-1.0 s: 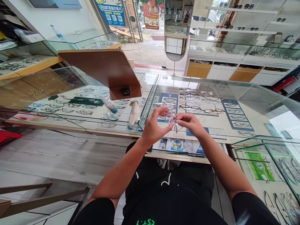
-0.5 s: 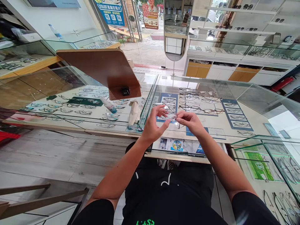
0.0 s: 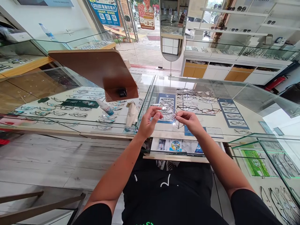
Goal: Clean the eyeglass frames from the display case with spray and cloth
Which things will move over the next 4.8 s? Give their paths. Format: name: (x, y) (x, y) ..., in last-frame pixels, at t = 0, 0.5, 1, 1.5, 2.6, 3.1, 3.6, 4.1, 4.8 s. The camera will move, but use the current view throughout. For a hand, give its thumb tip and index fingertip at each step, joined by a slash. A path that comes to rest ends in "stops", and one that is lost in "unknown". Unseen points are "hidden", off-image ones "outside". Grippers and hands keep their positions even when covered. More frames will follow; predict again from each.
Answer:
thin round metal eyeglasses: (174, 117) (203, 101) (215, 107) (217, 111) (212, 109) (215, 98) (212, 97) stops
left hand: (160, 114)/(161, 111) (159, 115)/(160, 116) (158, 115)/(159, 116) (158, 115)/(159, 116) (159, 115)/(159, 117) (159, 115)/(159, 117) (158, 115)/(159, 117) (158, 115)/(159, 117) (161, 116)/(161, 118)
right hand: (175, 118)/(177, 119) (202, 99)/(203, 100) (216, 102)/(216, 105) (219, 103)/(219, 105) (217, 100)/(218, 102) (222, 90)/(221, 91) (220, 90)/(219, 92) (219, 90)/(219, 92) (221, 87)/(220, 88)

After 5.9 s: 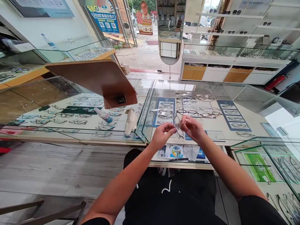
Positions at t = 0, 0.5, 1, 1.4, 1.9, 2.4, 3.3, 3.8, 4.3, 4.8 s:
thin round metal eyeglasses: (178, 125) (176, 126) (180, 122) (181, 122) (176, 125) (181, 123) (204, 113) (214, 129) (180, 136) (172, 139)
small white spray bottle: (104, 115) (104, 115) (104, 115) (104, 115) (104, 115) (104, 115) (102, 115) (106, 124) (128, 146) (160, 142)
left hand: (177, 129)/(175, 130) (176, 129)/(174, 128) (166, 122)/(165, 122) (155, 116)/(150, 119) (173, 126)/(172, 127) (168, 124)/(165, 125) (113, 113)/(104, 111) (120, 120)/(115, 120) (116, 123)/(141, 145) (166, 127)/(163, 141)
right hand: (184, 119)/(184, 124) (176, 126)/(176, 127) (182, 124)/(184, 124) (182, 123)/(185, 123) (178, 125)/(181, 125) (183, 121)/(187, 122) (205, 112)/(205, 113) (216, 118)/(214, 122) (180, 137)/(182, 139) (171, 139)/(174, 141)

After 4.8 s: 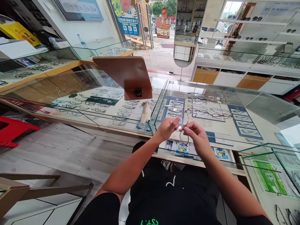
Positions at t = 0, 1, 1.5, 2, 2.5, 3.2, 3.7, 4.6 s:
thin round metal eyeglasses: (185, 128) (198, 122) (198, 123) (199, 124) (201, 126) (195, 126) (188, 131) (187, 130)
small white spray bottle: (176, 126) (131, 102) (125, 104) stops
beige cleaning cloth: (146, 112) (146, 112) (146, 112) (146, 112) (146, 111) (160, 120) (177, 131) (180, 130)
left hand: (180, 117)/(175, 131) (137, 105)/(135, 104) (130, 107)/(126, 104) (130, 109)/(118, 102) (150, 107)/(147, 106) unknown
right hand: (184, 128)/(186, 131) (198, 121)/(200, 124) (199, 121)/(200, 124) (201, 121)/(202, 125) (203, 123)/(204, 126) (196, 125)/(197, 129) (189, 130)/(189, 134) (184, 130)/(185, 134)

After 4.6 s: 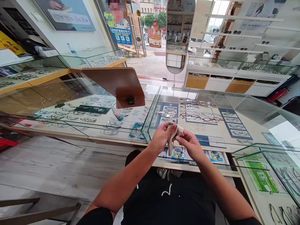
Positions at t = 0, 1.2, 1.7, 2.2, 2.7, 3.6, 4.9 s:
thin round metal eyeglasses: (180, 137) (180, 138) (180, 139) (180, 135) (185, 127) (183, 128) (182, 130)
beige cleaning cloth: (172, 137) (171, 138) (172, 138) (174, 135) (179, 146) (179, 149) (180, 143)
left hand: (176, 124)/(176, 129) (171, 125)/(173, 130) (173, 125)/(175, 129) (170, 121)/(174, 126) (181, 132)/(185, 136) (182, 131)/(186, 132) (185, 140)/(186, 136)
right hand: (176, 137)/(178, 140) (176, 137)/(177, 140) (177, 137)/(178, 140) (183, 133)/(182, 136) (186, 128)/(185, 130) (184, 130)/(185, 132) (185, 130)/(186, 134)

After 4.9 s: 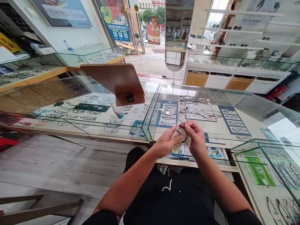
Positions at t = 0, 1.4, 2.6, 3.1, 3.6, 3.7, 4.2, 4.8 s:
thin round metal eyeglasses: (182, 126) (185, 125) (190, 122) (191, 122) (189, 130) (187, 134) (180, 143) (181, 137)
beige cleaning cloth: (180, 138) (178, 144) (140, 117) stops
left hand: (185, 135)/(186, 131) (178, 125)/(180, 134) unknown
right hand: (185, 125)/(185, 129) (188, 123)/(188, 128) (193, 119)/(193, 124) (194, 119)/(194, 124) (192, 128)/(192, 133) (190, 132)/(189, 137) (181, 143)/(183, 146) (184, 136)/(184, 140)

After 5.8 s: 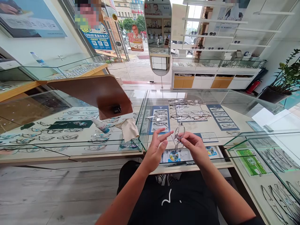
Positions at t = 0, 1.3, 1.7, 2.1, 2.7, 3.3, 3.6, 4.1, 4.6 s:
thin round metal eyeglasses: (179, 138) (199, 105) (197, 103) (178, 126) (166, 93) hidden hidden hidden hidden
left hand: (166, 140)/(168, 131) (151, 132)/(151, 135) (151, 133)/(150, 137) (158, 132)/(153, 121) (167, 105)/(149, 76) unknown
right hand: (181, 139)/(182, 142) (203, 101)/(203, 105) (199, 101)/(201, 104) (177, 123)/(181, 125) (176, 94)/(178, 93) unknown

